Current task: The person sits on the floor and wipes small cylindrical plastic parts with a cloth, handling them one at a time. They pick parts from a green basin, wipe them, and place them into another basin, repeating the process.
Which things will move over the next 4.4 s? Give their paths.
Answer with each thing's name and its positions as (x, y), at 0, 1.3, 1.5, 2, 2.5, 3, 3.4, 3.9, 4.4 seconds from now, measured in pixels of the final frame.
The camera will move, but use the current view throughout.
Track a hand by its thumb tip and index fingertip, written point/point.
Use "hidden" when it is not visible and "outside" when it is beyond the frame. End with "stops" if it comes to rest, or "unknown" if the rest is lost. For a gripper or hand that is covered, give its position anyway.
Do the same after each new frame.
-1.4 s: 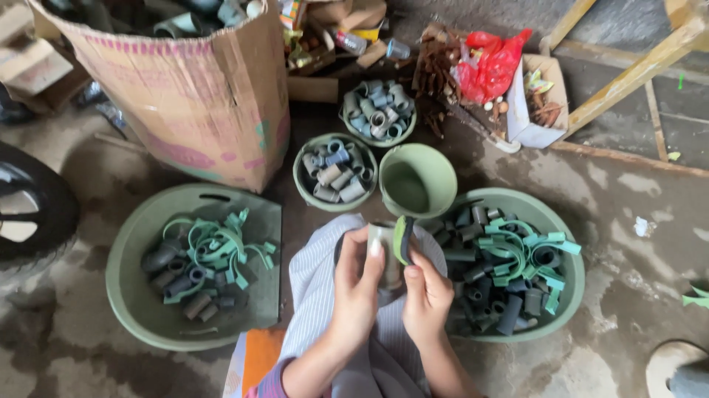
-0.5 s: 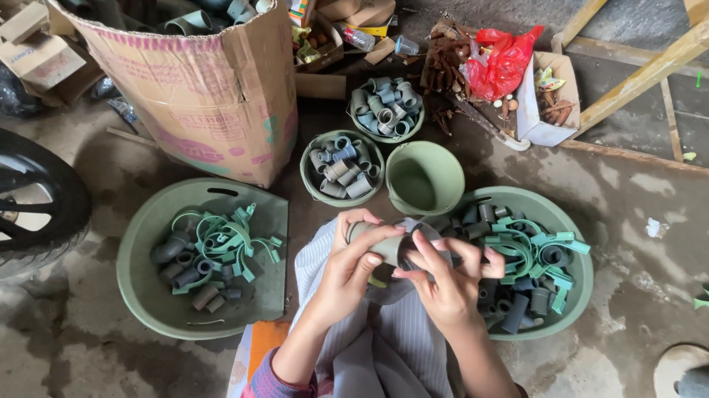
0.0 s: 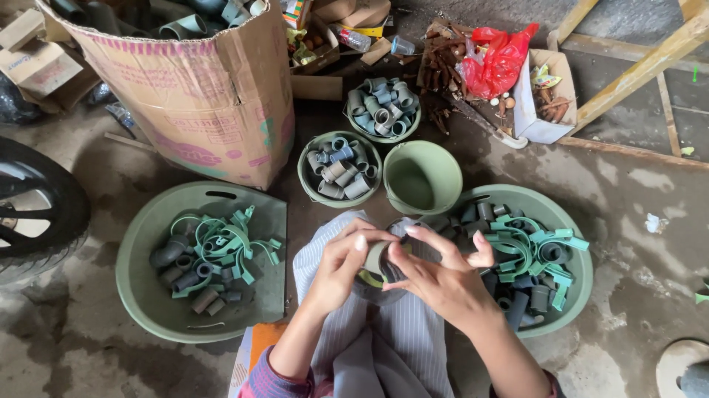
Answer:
grey plastic pipe fitting: (379, 258) (366, 256) (375, 256) (378, 239) (381, 227) (375, 252) (375, 254) (358, 273) (368, 242)
dark grey and green cloth: (390, 276) (389, 282) (391, 279) (412, 258) (397, 270) (398, 265) (394, 266) (395, 264) (383, 261)
left hand: (363, 242)/(394, 240) (342, 265)/(383, 247) (341, 234)/(386, 240) (357, 246)/(388, 223) (339, 224)/(375, 200) (348, 218)/(378, 243) (348, 238)/(380, 239) (385, 233)/(380, 273) (348, 253)/(372, 224)
right hand: (380, 285)/(394, 251) (361, 282)/(378, 280) (359, 276)/(374, 268) (375, 253)/(390, 253) (395, 254)/(402, 254) (375, 291)/(378, 259) (377, 272)/(383, 263) (384, 266)/(386, 268) (364, 261)/(394, 236)

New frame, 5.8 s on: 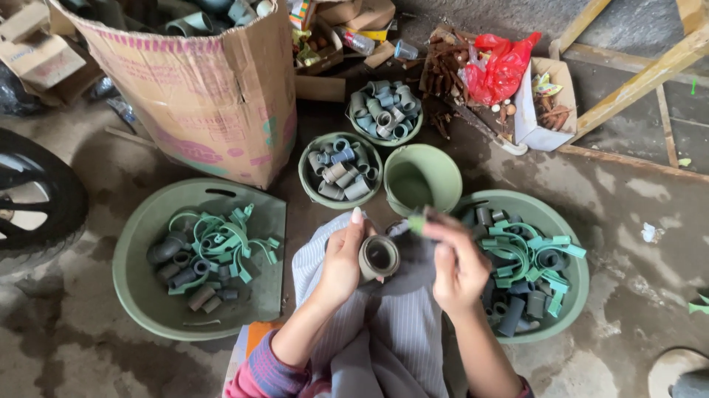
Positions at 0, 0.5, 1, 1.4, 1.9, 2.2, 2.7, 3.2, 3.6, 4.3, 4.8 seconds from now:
grey plastic pipe fitting: (378, 256) (370, 230) (364, 229) (359, 247) (359, 250) (376, 241) (377, 251) (382, 250) (378, 259) (370, 252) (377, 248)
dark grey and green cloth: (412, 256) (394, 269) (379, 259) (404, 266) (384, 260) (371, 263) (400, 251) (404, 254) (402, 255) (391, 261) (393, 263)
left hand: (357, 212)/(374, 257) (335, 206)/(376, 206) (339, 210)/(357, 190) (331, 218)/(371, 210) (351, 249)/(381, 223) (352, 219)/(383, 193) (343, 222)/(378, 225) (354, 219)/(382, 229) (351, 237)/(392, 226) (336, 230)/(382, 224) (341, 219)/(378, 200)
right hand: (436, 251)/(415, 238) (411, 280)/(406, 258) (378, 271)/(372, 239) (421, 275)/(426, 246) (384, 287)/(373, 257) (382, 279)/(366, 255) (403, 275)/(397, 245) (411, 274)/(405, 245) (413, 278)/(399, 251) (404, 273)/(391, 246) (404, 275)/(392, 247)

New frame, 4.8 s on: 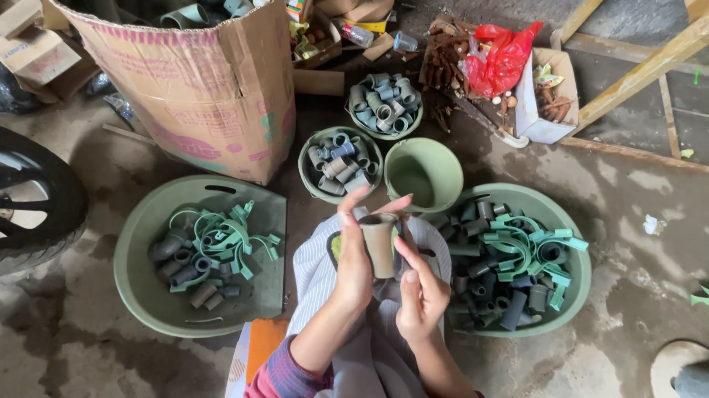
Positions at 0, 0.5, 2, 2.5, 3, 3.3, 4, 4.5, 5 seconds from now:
grey plastic pipe fitting: (380, 245) (376, 250) (381, 236) (378, 237) (382, 228) (358, 211) (353, 222) (356, 233) (368, 230)
dark grey and green cloth: (397, 260) (397, 253) (383, 261) (386, 265) (395, 269) (404, 263) (392, 257) (370, 250) (385, 259)
left hand: (344, 216)/(380, 196) (346, 214)/(371, 231) (365, 217)/(385, 208) (364, 226)/(375, 220) (363, 213)/(370, 209) (374, 226)/(349, 196) (330, 216)/(350, 199) (344, 225)/(362, 214) (355, 224)/(370, 197)
right hand: (408, 272)/(395, 244) (404, 273)/(397, 242) (401, 267)/(385, 241) (401, 276)/(387, 247) (412, 246)/(399, 226) (441, 237)/(432, 215) (374, 270)/(374, 235) (376, 265)/(363, 236) (393, 248)/(380, 230)

